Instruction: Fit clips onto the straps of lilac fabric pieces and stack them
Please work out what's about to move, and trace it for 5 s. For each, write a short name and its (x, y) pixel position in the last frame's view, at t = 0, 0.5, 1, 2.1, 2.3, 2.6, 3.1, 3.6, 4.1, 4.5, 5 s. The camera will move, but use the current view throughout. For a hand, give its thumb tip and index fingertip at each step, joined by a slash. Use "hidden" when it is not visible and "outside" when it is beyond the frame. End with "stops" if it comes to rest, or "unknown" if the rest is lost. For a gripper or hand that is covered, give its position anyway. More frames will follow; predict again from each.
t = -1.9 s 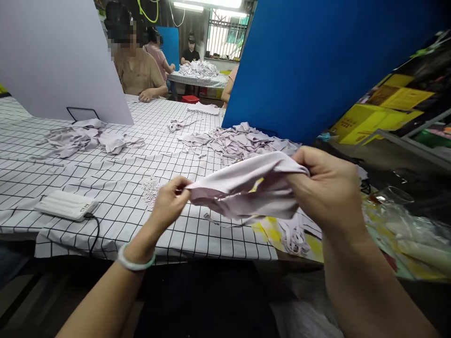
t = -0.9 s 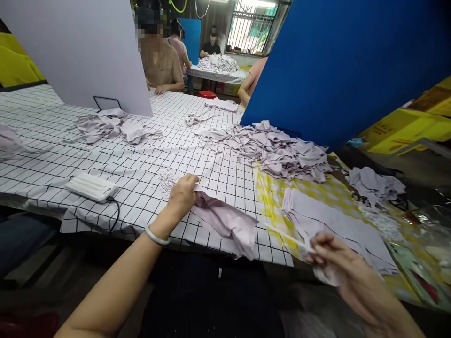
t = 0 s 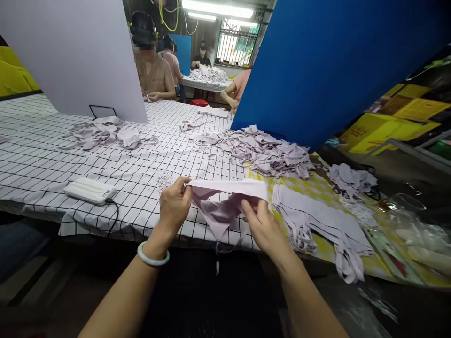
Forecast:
lilac fabric top with straps: (224, 200) (229, 218) (226, 223) (223, 229) (216, 224) (218, 226) (221, 224) (223, 220) (225, 221) (225, 208) (224, 209)
left hand: (188, 186)/(193, 185) (201, 185)/(206, 184) (202, 194)/(208, 193) (180, 216)/(189, 207) (184, 205)/(188, 192) (187, 202)/(190, 191) (181, 213)/(185, 195) (188, 214)/(195, 193) (192, 209)/(190, 193) (194, 189)/(194, 177) (236, 227)/(249, 223)
right hand: (245, 204)/(248, 206) (239, 234)/(239, 226) (251, 209)/(251, 212) (265, 235)/(264, 229) (247, 227)/(243, 221) (249, 227)/(249, 224) (269, 233)/(265, 230) (265, 227)/(263, 225) (266, 219)/(266, 217) (257, 198)/(263, 198) (250, 254)/(246, 256)

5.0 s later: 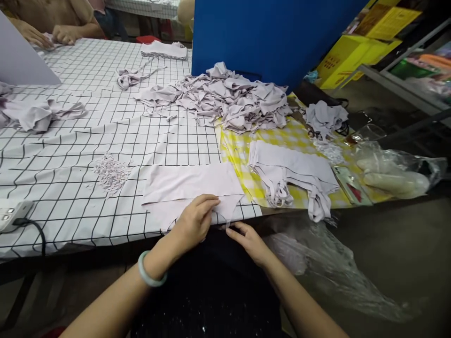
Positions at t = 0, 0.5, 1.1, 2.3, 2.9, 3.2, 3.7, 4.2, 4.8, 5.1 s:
lilac fabric top with straps: (192, 190) (193, 192) (184, 190) (185, 183) (185, 182) (186, 187) (191, 189) (195, 194) (189, 196) (180, 197)
left hand: (206, 210)/(221, 203) (232, 225)/(239, 225) (223, 199)/(226, 192) (206, 188)/(212, 193) (206, 186)/(212, 192) (214, 187)/(221, 180) (218, 191)/(224, 176) (155, 213)/(169, 209) (160, 240)/(172, 234) (169, 238)/(173, 237)
right hand: (227, 230)/(224, 229) (275, 246)/(262, 245) (233, 180)/(227, 184) (208, 191)/(208, 199) (214, 185)/(213, 193) (224, 211)/(223, 218) (238, 255)/(230, 244) (176, 246)/(174, 241) (172, 250)/(175, 261) (199, 215)/(200, 216)

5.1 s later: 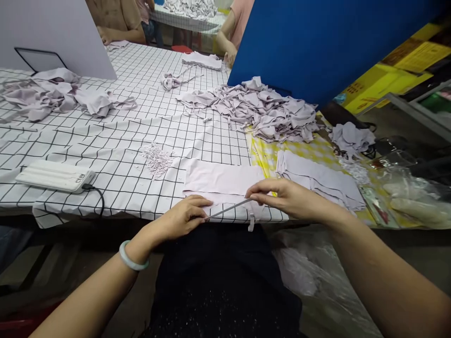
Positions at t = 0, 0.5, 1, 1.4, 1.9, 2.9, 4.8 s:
lilac fabric top with straps: (224, 184) (226, 181) (226, 181) (226, 182) (227, 182) (227, 181) (349, 203)
left hand: (208, 220)/(211, 220) (229, 203)/(232, 208) (216, 200)/(217, 202) (216, 205)/(219, 210) (206, 187)/(211, 188) (207, 180)/(213, 186) (315, 160)/(300, 159)
right hand: (248, 199)/(243, 203) (239, 183)/(228, 196) (217, 207)/(215, 222) (217, 210)/(215, 222) (212, 190)/(211, 196) (212, 183)/(211, 187) outside

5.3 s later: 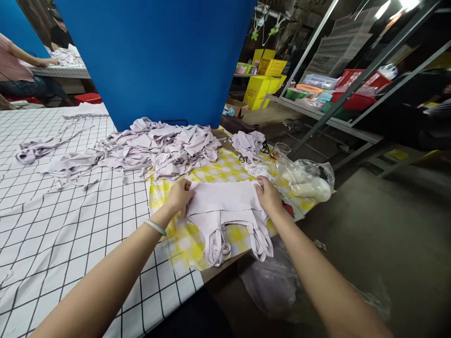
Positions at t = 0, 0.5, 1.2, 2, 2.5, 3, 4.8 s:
lilac fabric top with straps: (72, 164) (72, 164) (66, 168) (74, 288) (110, 260) (106, 278) (84, 309)
left hand: (195, 191)/(194, 188) (198, 207)/(189, 188) (22, 237)/(54, 229) unknown
right hand: (255, 183)/(255, 176) (240, 190)/(241, 177) (61, 188)/(69, 192) (107, 250)/(122, 237) (136, 252)/(136, 240) (151, 241)/(140, 240) (1, 334)/(23, 305)

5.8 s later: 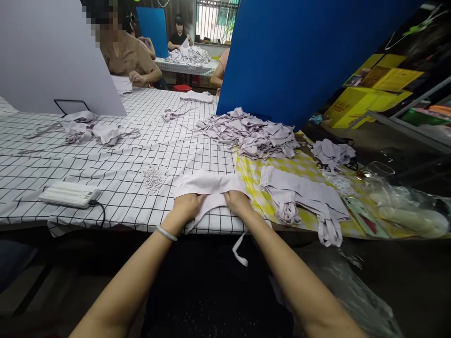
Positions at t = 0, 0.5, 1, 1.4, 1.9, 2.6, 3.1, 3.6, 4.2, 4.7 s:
right hand: (227, 187)/(222, 187) (233, 194)/(231, 199) (244, 193)/(240, 191) (249, 193)/(245, 188) (252, 197)/(248, 193) (253, 213)/(254, 221) (276, 246)/(265, 237) (255, 173)/(249, 178) (234, 213)/(234, 225) (235, 209)/(234, 215)

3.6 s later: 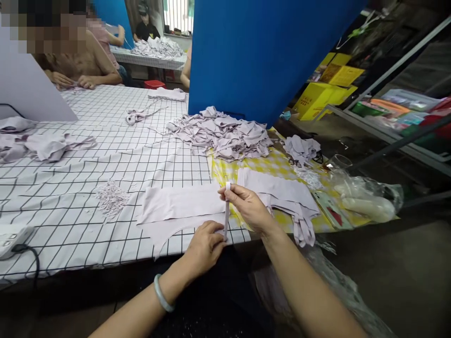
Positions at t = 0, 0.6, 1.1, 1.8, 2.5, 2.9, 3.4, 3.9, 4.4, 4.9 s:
lilac fabric top with straps: (181, 208) (181, 209) (182, 207) (181, 203) (181, 204) (182, 207) (189, 211) (179, 216) (174, 218) (176, 214)
left hand: (224, 241)/(228, 242) (208, 240)/(205, 238) (206, 227)/(205, 225) (197, 208)/(200, 211) (197, 208)/(198, 212) (203, 210)/(209, 197) (170, 204)/(179, 200) (144, 259)/(161, 253) (156, 259)/(161, 260) (155, 256)/(158, 259)
right hand: (224, 190)/(220, 194) (205, 237)/(207, 250) (207, 230)/(208, 235) (203, 209)/(202, 213) (199, 209)/(200, 214) (216, 241)/(217, 237) (203, 272)/(203, 263) (150, 282)/(154, 279) (176, 294)/(177, 305) (212, 206)/(202, 207)

